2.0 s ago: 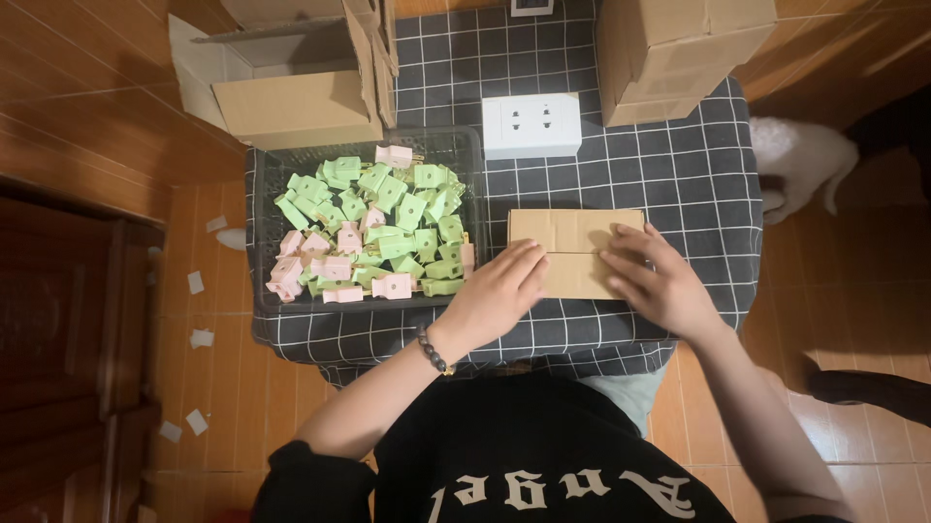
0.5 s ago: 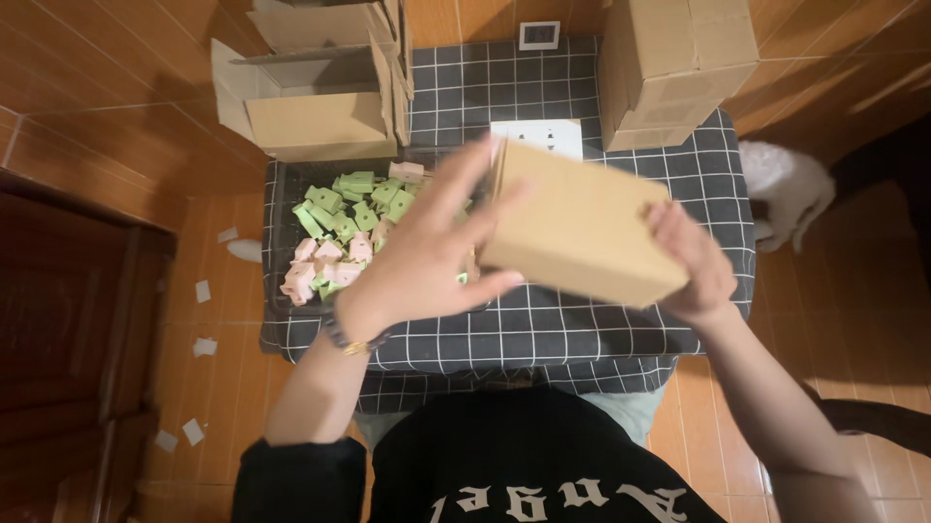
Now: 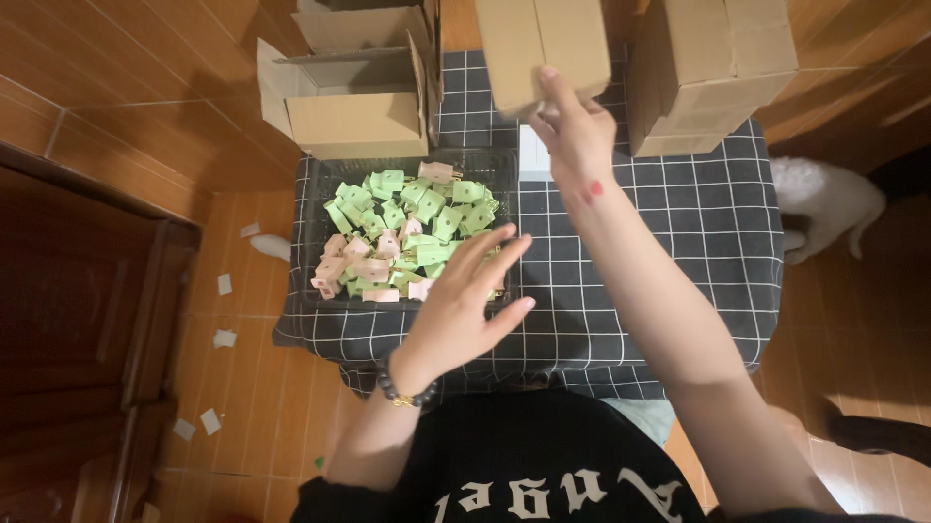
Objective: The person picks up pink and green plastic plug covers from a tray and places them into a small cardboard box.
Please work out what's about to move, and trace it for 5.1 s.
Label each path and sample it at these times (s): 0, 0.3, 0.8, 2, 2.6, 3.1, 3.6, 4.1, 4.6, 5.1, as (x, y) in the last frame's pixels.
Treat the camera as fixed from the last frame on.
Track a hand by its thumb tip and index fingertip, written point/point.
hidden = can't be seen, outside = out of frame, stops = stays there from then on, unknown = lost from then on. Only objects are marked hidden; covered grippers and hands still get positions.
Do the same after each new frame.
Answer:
small closed cardboard box: (543, 46) (496, 49) (480, 74) (474, 86) stops
small open cardboard box: (349, 99) (349, 99) (349, 99) (349, 99) (325, 110) (587, 229) (607, 250) (606, 259) (589, 255) (582, 267)
left hand: (531, 302)/(527, 238) (555, 334)/(557, 287) (541, 321)/(550, 278) (457, 271)/(460, 242) (235, 140)/(235, 132) (476, 255)/(489, 257) (531, 268)/(527, 249) (613, 363)/(616, 326) (579, 291)/(587, 283) (532, 315)/(529, 274)
right hand: (547, 74)/(549, 92) (495, 72)/(510, 95) (474, 80)/(503, 105) (507, 53)/(514, 102) (605, 280)/(606, 242) (656, 307)/(649, 284) (691, 271)/(679, 271) (617, 236)/(707, 195) (589, 254)/(635, 182) (641, 264)/(625, 237)

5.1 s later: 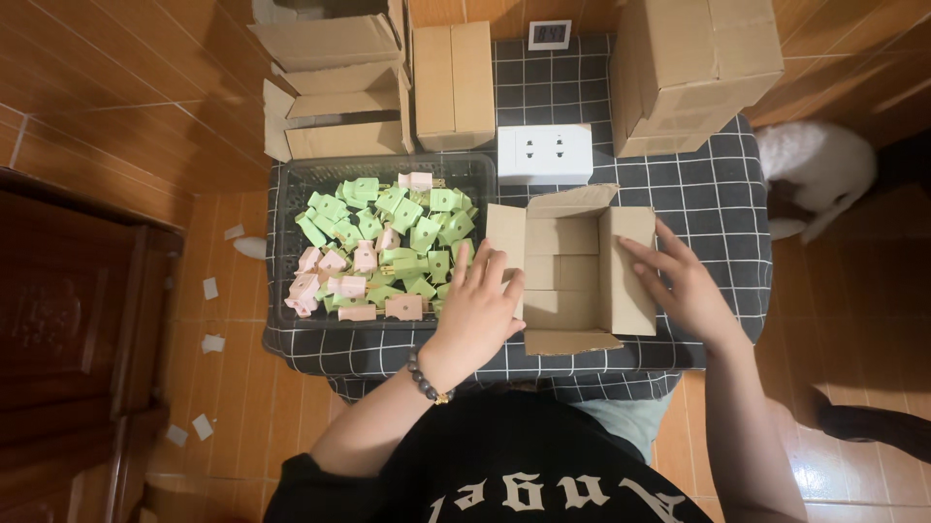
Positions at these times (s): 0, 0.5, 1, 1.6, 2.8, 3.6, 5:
pink plug: hidden hidden hidden hidden (353, 278) (376, 239) (445, 233)
left hand: (519, 322)/(515, 281) (432, 241)/(418, 223) (417, 241)/(405, 244) (413, 189)/(406, 191) (358, 296)/(343, 286) (379, 212)/(387, 212) (398, 232)/(377, 243)
right hand: (630, 267)/(613, 239) (629, 295)/(667, 219) (658, 274)/(684, 212) (656, 280)/(676, 229) (653, 268)/(661, 250) (656, 271)/(657, 255) (655, 270)/(652, 258)

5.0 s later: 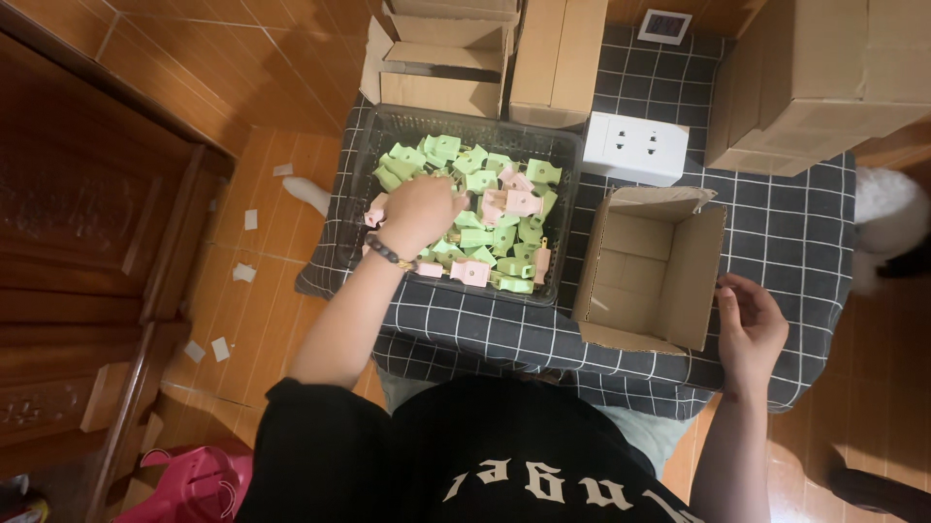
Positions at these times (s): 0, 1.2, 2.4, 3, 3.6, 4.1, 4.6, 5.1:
pink plug: (470, 272) (470, 272) (470, 272) (470, 272) (482, 273) (484, 212) (486, 200) hidden
pink plug: (429, 269) (429, 269) (429, 269) (431, 274) (486, 204) hidden hidden hidden
left hand: (472, 197)/(446, 205) (379, 214)/(379, 193) (389, 235)/(386, 252) (432, 286)/(402, 271) (470, 268)/(455, 271) (480, 230)/(479, 218) (541, 278)/(543, 249) (514, 223)/(516, 234)

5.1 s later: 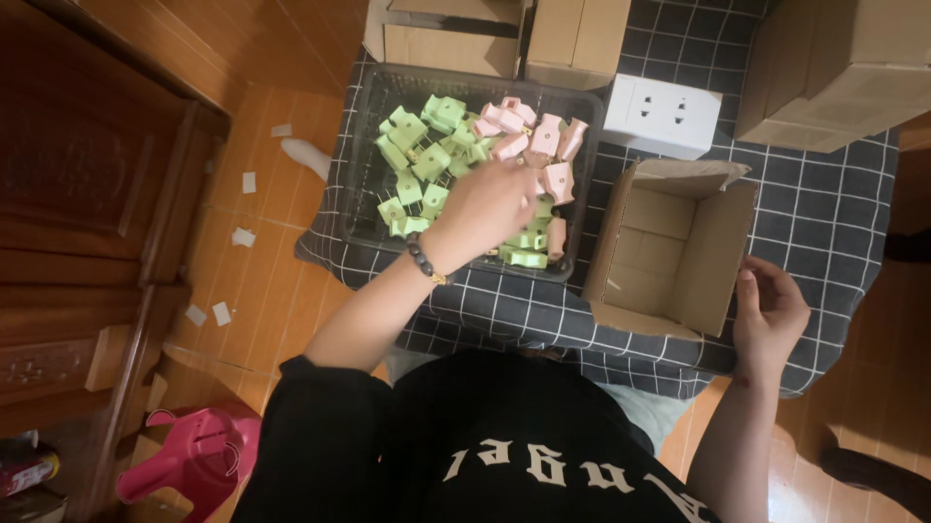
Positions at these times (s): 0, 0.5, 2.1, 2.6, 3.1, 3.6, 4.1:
pink plug: (556, 237) (546, 205) (781, 157) (785, 130) (790, 139) (793, 168) (789, 177)
left hand: (530, 196)/(531, 208) (547, 216)/(545, 207) (711, 184)/(730, 130) (721, 163)/(743, 106) (718, 171)/(751, 114) (744, 210)/(761, 134) (722, 187)/(780, 103)
right hand: (748, 274)/(746, 262) (746, 270)/(744, 259) (913, 378)/(903, 383) unknown

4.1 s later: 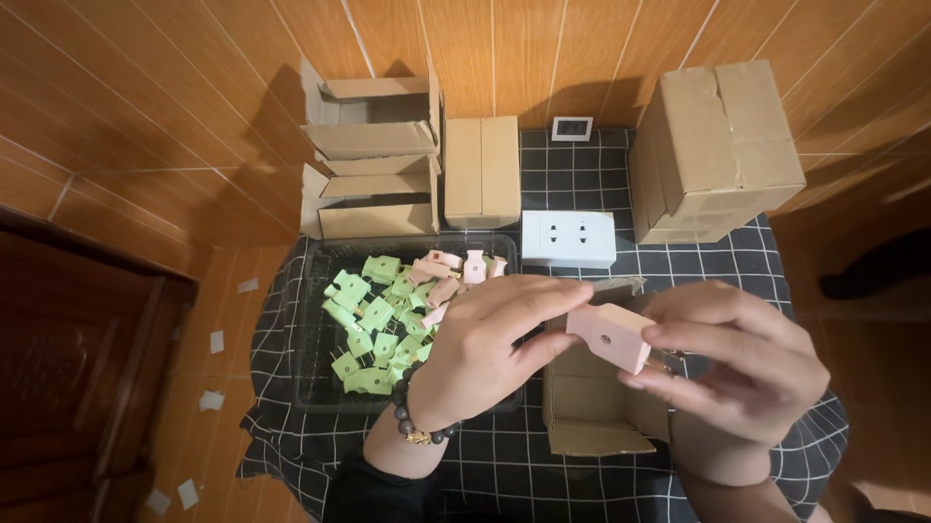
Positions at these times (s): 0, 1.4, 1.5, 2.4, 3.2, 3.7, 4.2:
pink plug: (611, 336) (601, 358) (601, 359) (603, 345) (611, 337) (608, 337) (600, 345)
left hand: (579, 338)/(583, 287) (598, 377)/(593, 328) (599, 392)/(591, 326) (588, 341)/(585, 297) (589, 363)/(575, 300) (581, 356)/(571, 304) (596, 366)/(584, 329)
right hand: (622, 378)/(651, 330) (612, 372)/(621, 311) (617, 390)/(628, 320) (620, 363)/(628, 321) (630, 357)/(642, 314) (627, 352)/(641, 300) (611, 334)/(609, 283)

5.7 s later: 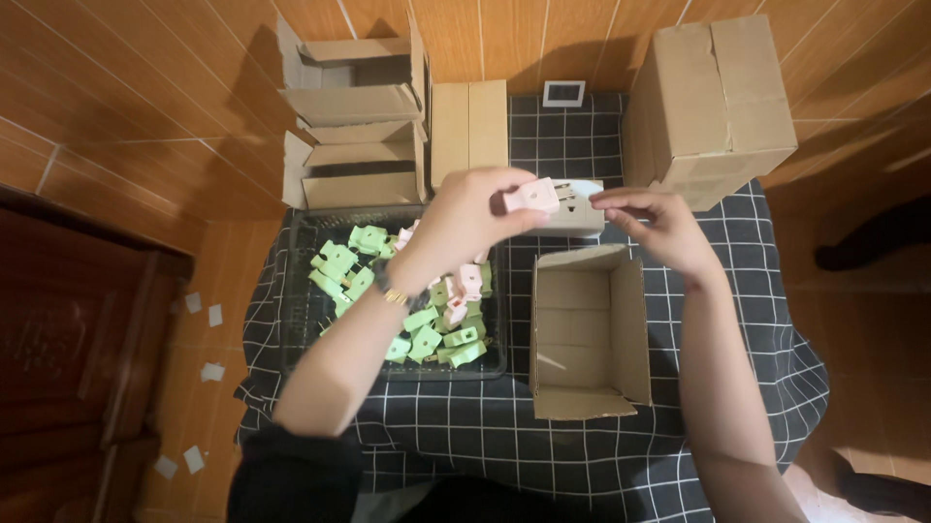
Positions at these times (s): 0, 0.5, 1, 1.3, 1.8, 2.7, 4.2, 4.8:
pink plug: (532, 198) (537, 187) (546, 196) hidden hidden (576, 190) (573, 167) (569, 331)
left hand: (544, 217)/(536, 188) (549, 201)/(537, 191) (547, 204)/(537, 192) (548, 211)/(537, 198) (535, 215)/(538, 191) (572, 203)/(584, 177) (592, 183)/(577, 162) (575, 359)/(583, 276)
right hand: (608, 213)/(594, 205) (564, 227)/(578, 170) (568, 234)/(591, 167) (568, 237)/(592, 173) (567, 237)/(593, 173) (564, 233)/(590, 168) (569, 233)/(588, 173) (577, 350)/(572, 319)

